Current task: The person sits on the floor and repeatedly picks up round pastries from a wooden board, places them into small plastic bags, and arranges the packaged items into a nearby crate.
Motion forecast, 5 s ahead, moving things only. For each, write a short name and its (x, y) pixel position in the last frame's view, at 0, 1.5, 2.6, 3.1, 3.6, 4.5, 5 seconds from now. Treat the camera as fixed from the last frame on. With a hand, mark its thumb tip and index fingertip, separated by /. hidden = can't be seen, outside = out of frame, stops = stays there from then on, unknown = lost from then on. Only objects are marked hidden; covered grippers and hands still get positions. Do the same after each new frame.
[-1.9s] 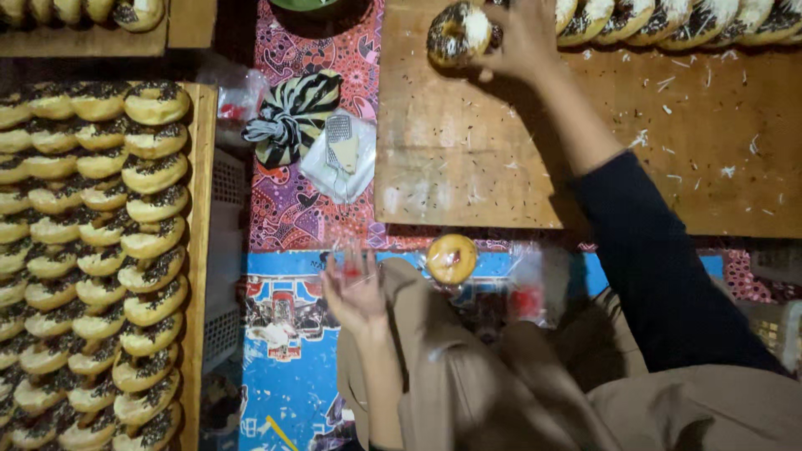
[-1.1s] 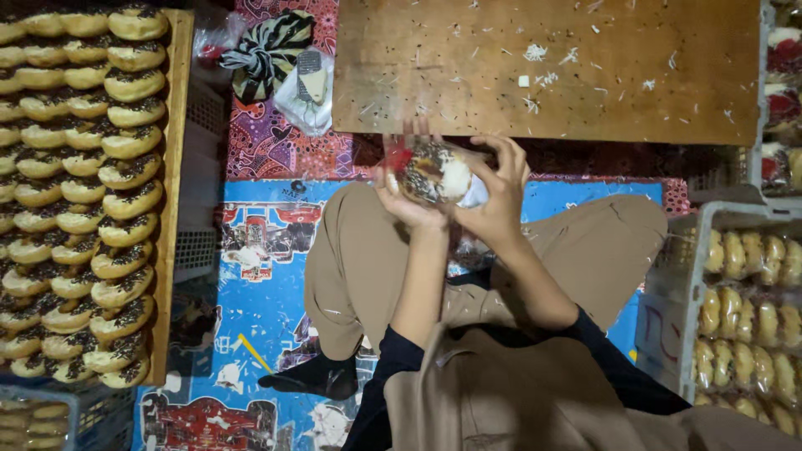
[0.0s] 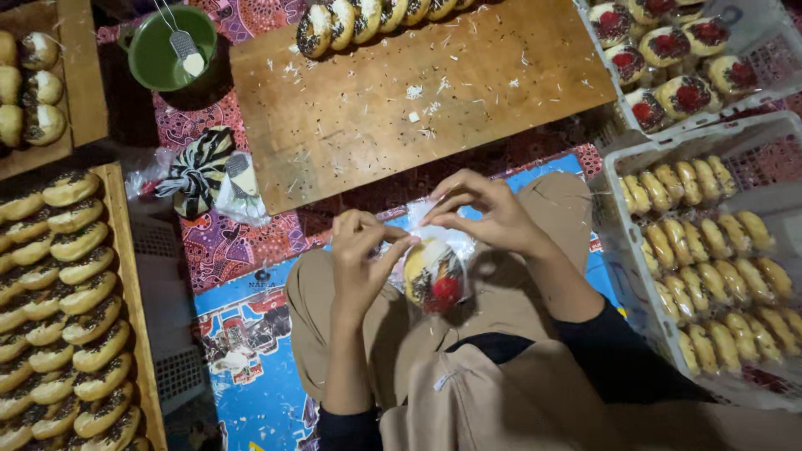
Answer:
wrapped donut: (359, 236) (359, 236) (359, 236) (359, 236) (372, 236) (695, 192) (686, 183)
chocolate and cheese donut: (434, 276) (414, 268) (531, 282) (588, 236) (646, 189) stops
clear bag with red logo: (435, 266) (414, 268) (534, 284) (590, 238) (647, 191) stops
left hand: (409, 242)/(400, 235) (364, 267)/(349, 255) (498, 261)/(530, 284) (408, 250)/(410, 222) (384, 262)/(375, 224) (532, 265)/(543, 271) (382, 278)/(396, 274)
right hand: (434, 229)/(430, 212) (414, 280)/(408, 259) (528, 301)/(558, 237) unknown

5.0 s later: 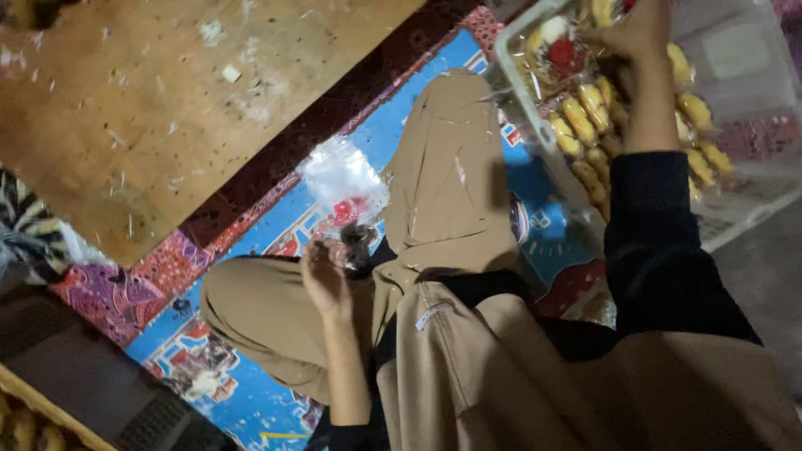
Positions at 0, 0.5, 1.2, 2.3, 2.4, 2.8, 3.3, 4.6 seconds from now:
chocolate and cheese donut: hidden hidden hidden hidden hidden (263, 224) (243, 216) (274, 283)
clear bag with red logo: hidden hidden (344, 177) (200, 267) (200, 252) (248, 227) (238, 219) (278, 283)
left hand: (304, 252)/(318, 239) (291, 283)/(301, 270) (333, 172)/(298, 174) (179, 304)/(190, 265) (177, 289)/(187, 240) (218, 254)/(206, 214) (245, 237)/(220, 194) (175, 309)/(177, 302)

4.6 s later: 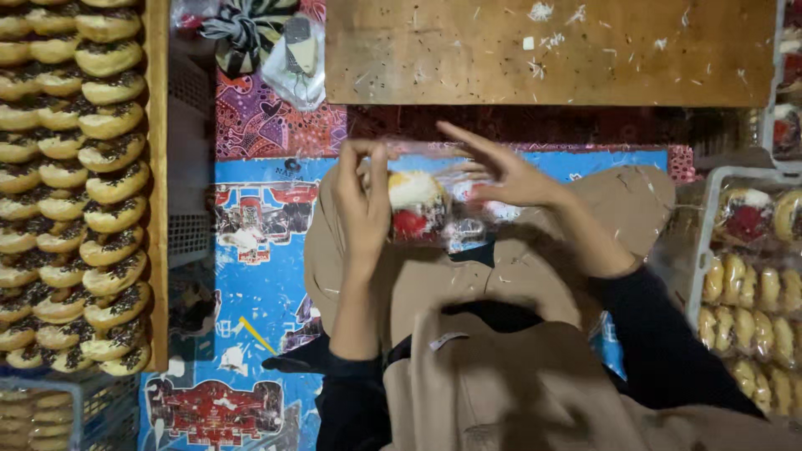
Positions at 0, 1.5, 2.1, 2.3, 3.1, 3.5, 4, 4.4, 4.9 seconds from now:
chocolate and cheese donut: (415, 205) (420, 159) stops
chocolate and cheese donut: hidden hidden hidden hidden (439, 151) (457, 165) (452, 152) (445, 164) (437, 176)
clear bag with red logo: (417, 208) (420, 159) stops
clear bag with red logo: hidden (542, 161) (357, 183) (356, 154) (435, 147) (457, 165) (459, 156) (450, 168) (442, 180)
left hand: (378, 155)/(377, 153) (569, 214)/(580, 197) (326, 177)/(340, 171) (314, 164)/(346, 143) (423, 153)/(427, 111) (433, 172)/(415, 153) (479, 150)/(466, 113) (492, 145)/(487, 119) (396, 122)/(399, 116)
right hand: (478, 184)/(468, 134) (535, 189)/(540, 164) unknown

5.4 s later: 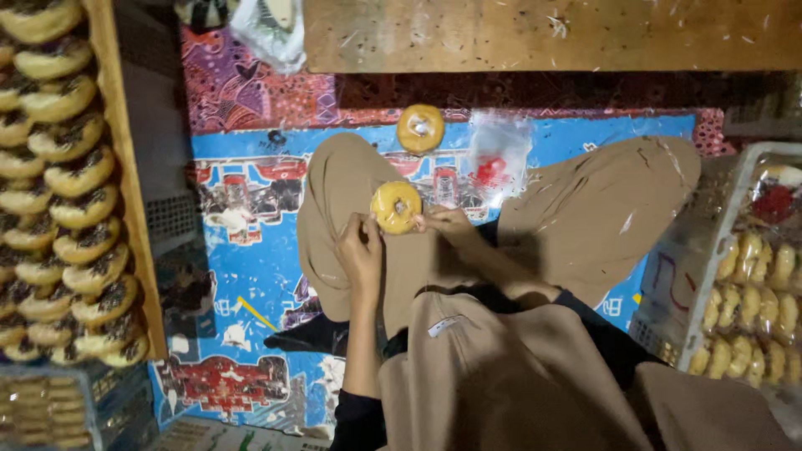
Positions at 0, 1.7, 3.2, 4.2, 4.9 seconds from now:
chocolate and cheese donut: (396, 207) (425, 123) (425, 123) (425, 123) hidden
chocolate and cheese donut: hidden hidden (531, 251) (389, 215) (425, 118)
clear bag with red logo: (396, 207) (425, 123) (425, 123) (425, 123) hidden
clear bag with red logo: hidden (337, 93) (527, 257) (391, 216) (425, 118)
left hand: (370, 210)/(367, 222) (302, 132)/(331, 101) (495, 211)/(489, 193) (368, 224)/(363, 236) (497, 156)/(488, 137)

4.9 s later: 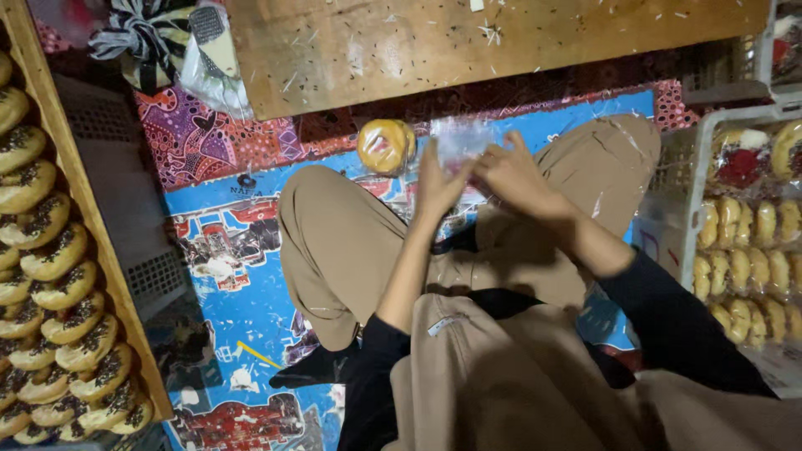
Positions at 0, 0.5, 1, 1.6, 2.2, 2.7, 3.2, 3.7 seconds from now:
chocolate and cheese donut: hidden hidden outside (396, 150) (434, 184) (465, 191) (392, 213) (332, 196)
clear bag with red logo: (464, 157) (361, 99) (302, 139) (391, 147) (434, 187) (459, 203) (397, 217) (337, 200)
left hand: (464, 160)/(453, 143) (320, 91)/(330, 81) (267, 145)/(285, 133) (366, 144)/(360, 97) (428, 163)/(426, 139) (448, 218)/(433, 218) (353, 200)/(348, 187) (285, 191)/(287, 194)
right hand: (486, 177)/(478, 171) (439, 104)/(417, 58) (431, 23)/outside (407, 187)/(407, 113) (460, 201)/(449, 186) (464, 229)/(461, 210) (485, 160)/(465, 105) (344, 156)/(351, 166)

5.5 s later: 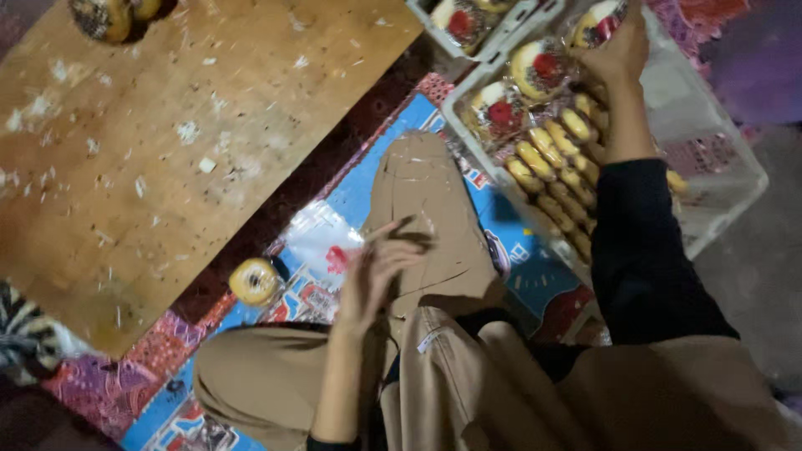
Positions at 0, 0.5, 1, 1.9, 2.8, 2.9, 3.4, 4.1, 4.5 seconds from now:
chocolate and cheese donut: (254, 281) (254, 281) (264, 284) (537, 154) (536, 173) stops
chocolate and cheese donut: (599, 24) (571, 47) (574, 41) hidden hidden hidden hidden hidden hidden
chocolate and cheese donut: hidden hidden hidden hidden hidden hidden hidden (259, 260) (254, 306)
clear bag with red logo: (254, 281) (254, 281) (264, 284) (537, 154) (538, 175) stops
clear bag with red logo: (601, 25) (571, 47) (576, 42) hidden hidden hidden hidden hidden hidden
clear bag with red logo: hidden hidden hidden hidden (332, 240) (322, 235) (200, 289) (224, 289) (244, 310)
left hand: (356, 249)/(394, 230) (273, 343)/(267, 331) (276, 282)/(253, 249) (345, 294)/(382, 270) (302, 270)/(295, 257) (335, 229)/(337, 226) (154, 304)/(160, 289) (199, 320)/(200, 297) (232, 325)/(202, 296)
right hand: (563, 46)/outside (539, 36)/(548, 14) (542, 77)/(579, 12) (531, 163)/(552, 122) (332, 228)/(333, 229) (347, 235)/(346, 234) (231, 179)/(187, 150) (288, 273)/(243, 232) (271, 333)/(228, 299)

